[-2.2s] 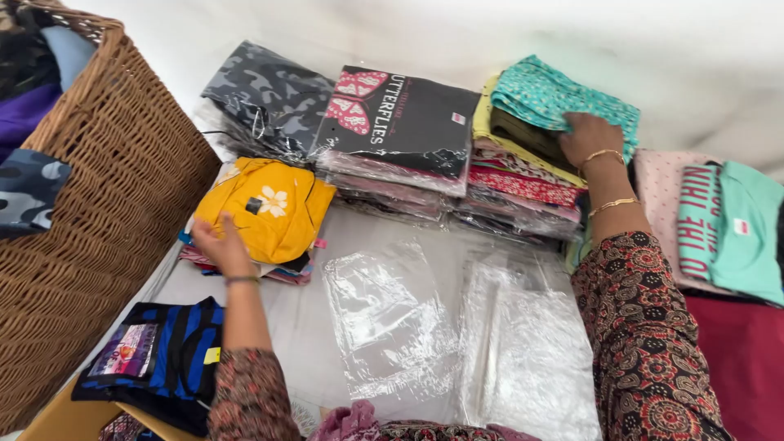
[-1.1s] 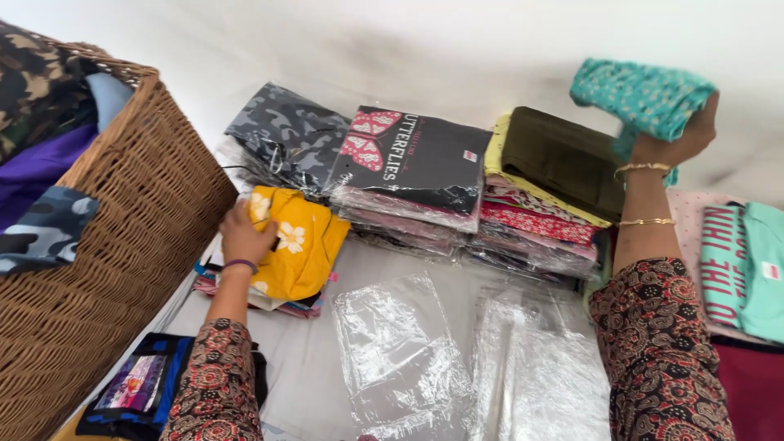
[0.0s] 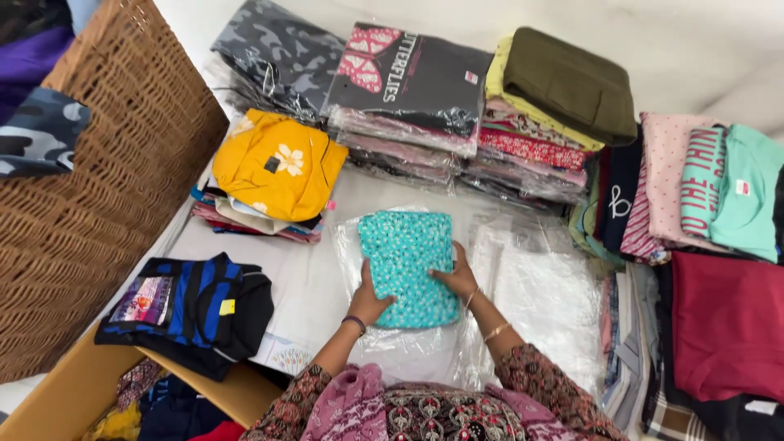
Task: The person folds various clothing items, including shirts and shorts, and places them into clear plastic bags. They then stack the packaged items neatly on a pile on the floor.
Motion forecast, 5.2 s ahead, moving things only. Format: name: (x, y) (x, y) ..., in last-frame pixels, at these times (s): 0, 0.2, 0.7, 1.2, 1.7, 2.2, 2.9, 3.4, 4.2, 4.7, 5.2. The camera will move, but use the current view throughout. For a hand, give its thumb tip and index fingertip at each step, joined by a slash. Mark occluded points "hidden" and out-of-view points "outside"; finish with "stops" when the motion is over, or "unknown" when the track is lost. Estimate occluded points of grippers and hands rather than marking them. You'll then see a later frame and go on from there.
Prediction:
teal floral garment: (408, 268) (415, 253) (415, 253) (415, 253) (415, 253) (415, 253) (415, 253) (418, 286) (418, 295) (421, 305) (435, 309)
yellow shirt with white flowers: (279, 165) (279, 165) (291, 169) (298, 169) (302, 170) (380, 295) (409, 273) (413, 275) (407, 278) (407, 281) (452, 262)
left hand: (397, 296)/(368, 256) (311, 183)/(281, 164) (259, 145)/(247, 126) (268, 150)/(260, 134) (283, 146)/(269, 138) (386, 268)/(394, 252) (394, 281)/(363, 267) (405, 292)/(376, 273) (404, 297)/(376, 278) (405, 304)/(373, 282) (414, 379)/(416, 344)
right hand: (427, 273)/(445, 244) (439, 278)/(466, 245) (455, 318)/(456, 300) (446, 300)/(446, 285) (456, 299)/(456, 283) (432, 309)/(453, 241) (440, 280)/(452, 261) (430, 286)/(453, 265) (425, 283)/(438, 265) (427, 279)/(462, 250) (436, 289)/(445, 266)

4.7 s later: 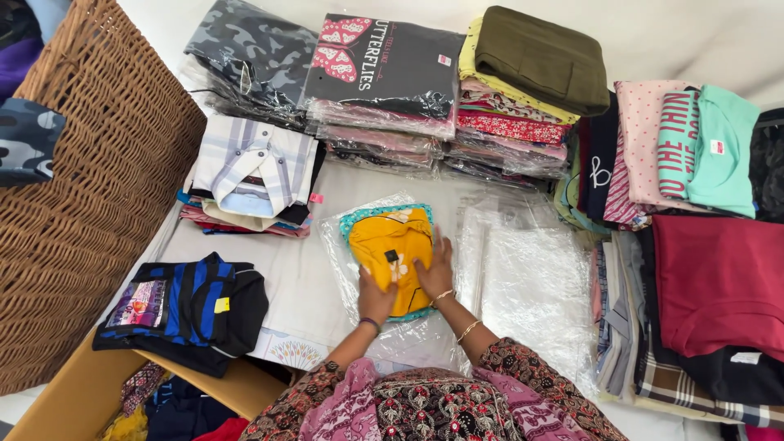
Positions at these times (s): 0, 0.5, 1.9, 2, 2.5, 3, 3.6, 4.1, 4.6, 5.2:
teal floral garment: (391, 260) (408, 261) (430, 318) (425, 322) (399, 282) (391, 266) (388, 267) (385, 263) (390, 275) (392, 283)
yellow shirt with white flowers: (393, 260) (435, 238) (444, 300) (429, 312) (413, 269) (404, 265) (403, 266) (397, 267) (402, 277) (403, 285)
clear plastic bag: (385, 282) (385, 282) (387, 232) (382, 237) (392, 259) (396, 262) (391, 263) (389, 265) (395, 276) (398, 283)
left hand: (394, 283)/(360, 264) (406, 353)/(406, 320) (413, 280)/(396, 271) (405, 280)/(401, 270) (454, 325)/(465, 294) (410, 318)/(416, 294) (413, 324)/(425, 299) (396, 326)/(407, 298) (409, 330)/(415, 298) (417, 340)/(420, 300)
right hand: (412, 255)/(445, 224) (422, 265)/(429, 243) (456, 338)/(454, 309) (456, 346)/(436, 317) (426, 309)/(422, 283) (417, 352)/(409, 325) (380, 295)/(370, 268) (366, 310)/(345, 288) (392, 299)/(380, 272) (428, 347)/(427, 330)

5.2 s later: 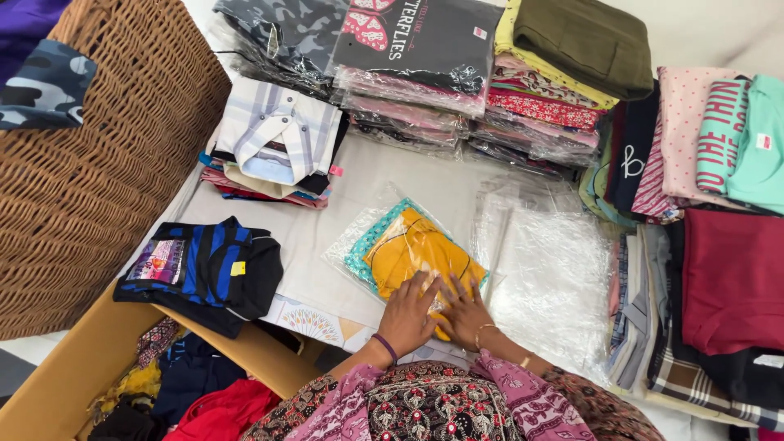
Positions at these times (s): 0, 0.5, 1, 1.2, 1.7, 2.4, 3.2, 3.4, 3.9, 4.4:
teal floral garment: (410, 257) (384, 232) (384, 232) (407, 264) (438, 358) (432, 353) (406, 256) (399, 258) stops
yellow shirt with white flowers: (420, 261) (393, 238) (394, 238) (411, 255) (430, 344) (424, 335) (375, 201) (375, 204) (375, 204) (397, 206)
clear plastic bag: (413, 260) (388, 238) (390, 240) (408, 257) (435, 347) (427, 340) (406, 256) (399, 258) stops
left hand: (431, 316)/(438, 276) (429, 310)/(421, 257) (402, 297)/(420, 269) (408, 296)/(423, 274) (361, 361)/(395, 355) (355, 319)/(377, 319) (381, 220)/(369, 198) (419, 249)/(400, 217) (417, 250)/(403, 214) (385, 260)/(388, 218)
right hand: (439, 325)/(438, 308) (426, 302)/(421, 262) (503, 272)/(497, 248) (491, 287)/(506, 238) (506, 356)/(487, 350) (493, 368)/(474, 342) (450, 224)/(449, 228) (449, 225)/(475, 205) (406, 234)/(411, 205) (420, 243)/(444, 228)

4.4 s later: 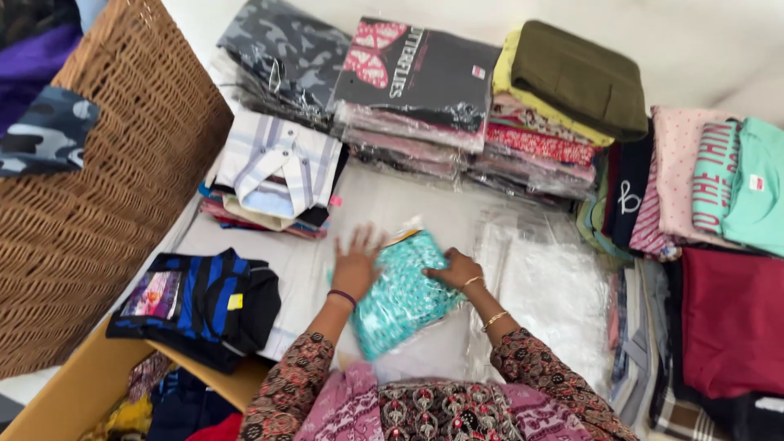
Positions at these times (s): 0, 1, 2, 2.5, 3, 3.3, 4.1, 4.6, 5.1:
teal floral garment: (403, 292) (393, 290) (417, 74) (420, 57) (429, 68) stops
yellow shirt with white flowers: (402, 235) (418, 239) hidden hidden hidden hidden hidden hidden hidden
clear plastic bag: (403, 292) (393, 290) (417, 74) (420, 57) (429, 68) stops
left hand: (389, 289)/(392, 247) (346, 260)/(324, 245) (347, 110)/(337, 83) (357, 89)/(351, 69) (366, 215)/(356, 196) (402, 203)/(388, 193) (425, 118)/(438, 63) (469, 67)/(452, 28) (474, 104)/(459, 62)
right hand: (424, 273)/(447, 257) (429, 255)/(447, 233) (464, 123)/(487, 79) (458, 90)/(474, 71) (530, 284)/(559, 261) (525, 336)/(547, 314) (519, 337)/(541, 316) (522, 340)/(541, 319) (537, 322)/(538, 304)

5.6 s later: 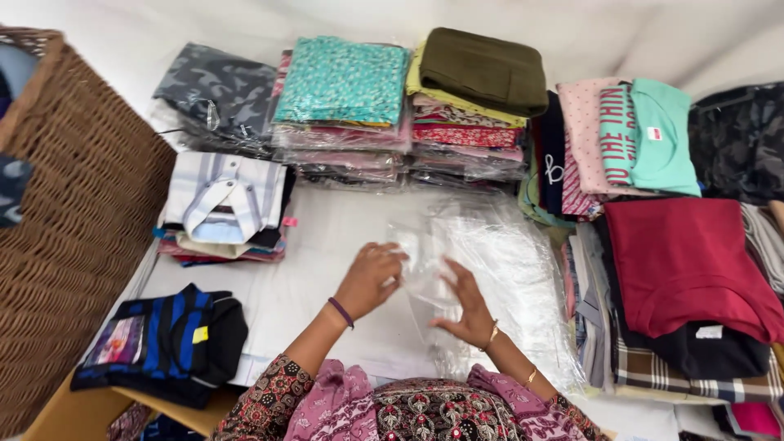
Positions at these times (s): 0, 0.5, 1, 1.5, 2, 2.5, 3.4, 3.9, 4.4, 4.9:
clear plastic bag: (423, 263) (355, 254) (346, 260) (360, 282) (360, 282) (360, 282) (360, 282) (332, 256) (340, 233) (358, 239)
olive green shorts: (484, 71) (484, 71) (484, 71) (484, 71) (482, 21) (378, 211) (428, 235) (492, 245) (434, 284) (428, 301)
left hand: (399, 289)/(399, 285) (357, 314)/(356, 300) (350, 303)/(334, 267) (357, 284)/(337, 254) (356, 274)/(333, 247) (344, 257)/(350, 245) (365, 317)/(330, 299) (357, 295)/(353, 270) (332, 273)/(334, 273) (384, 262)/(385, 258)
right hand: (429, 323)/(438, 271) (455, 299)/(458, 280) (441, 258)/(440, 244) (461, 91)/(467, 60) (508, 26)/(515, 25) (417, 175)/(411, 164) (433, 249)/(439, 241) (494, 259)/(500, 251) (459, 306)/(450, 290) (437, 313)/(432, 309)

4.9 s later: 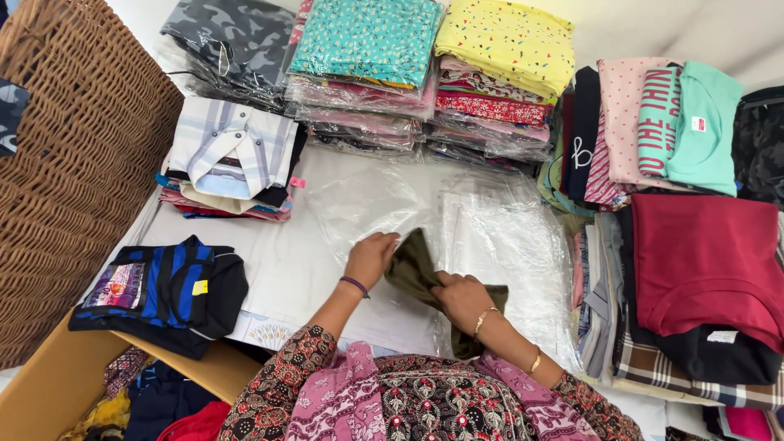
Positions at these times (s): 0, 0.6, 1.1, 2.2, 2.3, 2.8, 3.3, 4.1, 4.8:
clear plastic bag: (370, 214) (376, 217) (365, 250) (380, 244) (379, 251) (358, 180) (359, 244) (372, 241) (368, 257)
olive green shorts: (435, 284) (413, 251) (376, 262) (380, 230) (380, 231) (357, 169) (354, 234) (372, 237) (369, 255)
left hand: (395, 241)/(397, 236) (423, 274)/(426, 260) (353, 311)/(349, 278) (311, 263)/(305, 243) (304, 252)/(299, 235) (266, 199)/(253, 181) (335, 328)/(324, 297) (349, 267)/(360, 258) (299, 232)/(299, 239)
right hand: (444, 297)/(439, 293) (424, 276)/(425, 265) (431, 263)/(428, 250) (453, 215)/(454, 202) (456, 206)/(458, 195) (445, 153)/(450, 142) (446, 266)/(435, 249) (424, 265)/(425, 215) (434, 229)/(427, 236)

